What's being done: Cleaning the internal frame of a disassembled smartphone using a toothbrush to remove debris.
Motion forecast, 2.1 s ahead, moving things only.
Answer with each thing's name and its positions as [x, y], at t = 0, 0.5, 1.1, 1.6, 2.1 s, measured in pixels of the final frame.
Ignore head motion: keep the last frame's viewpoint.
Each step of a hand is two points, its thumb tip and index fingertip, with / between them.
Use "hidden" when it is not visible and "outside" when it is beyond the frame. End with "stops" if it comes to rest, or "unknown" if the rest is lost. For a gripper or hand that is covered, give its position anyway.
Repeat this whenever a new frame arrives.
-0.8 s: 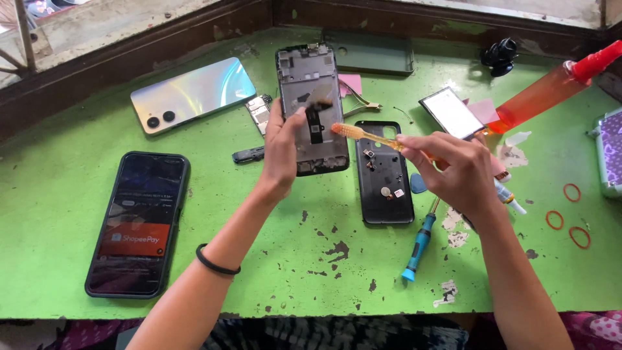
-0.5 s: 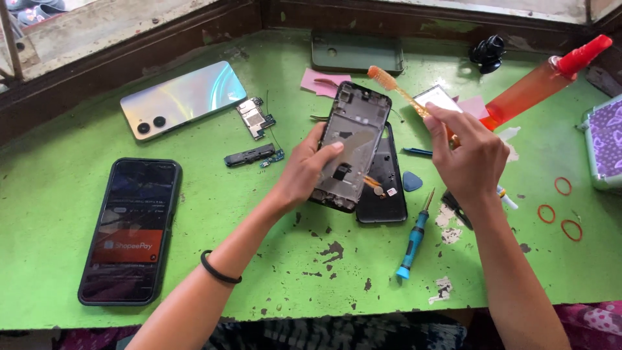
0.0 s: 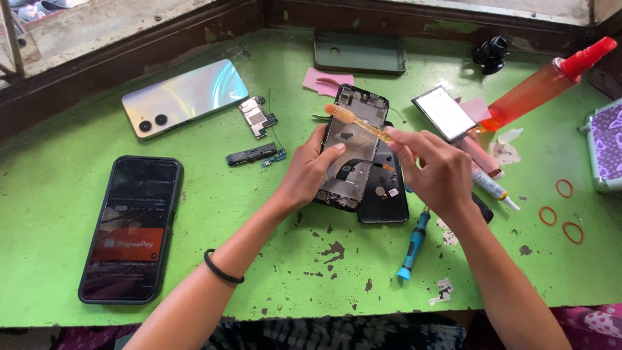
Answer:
disassembled smartphone frame: [352, 147] [350, 144] [354, 151] [357, 155] [340, 151]
orange toothbrush: [379, 133] [393, 120] [404, 117] [398, 125] [464, 93]
left hand: [347, 149]/[349, 130] [347, 145]/[345, 128] [360, 157]/[348, 131] [352, 161]/[351, 141] [346, 151]/[342, 133]
right hand: [390, 145]/[391, 140] [402, 133]/[404, 130] [412, 129]/[414, 121] [405, 135]/[406, 131] [471, 113]/[471, 102]

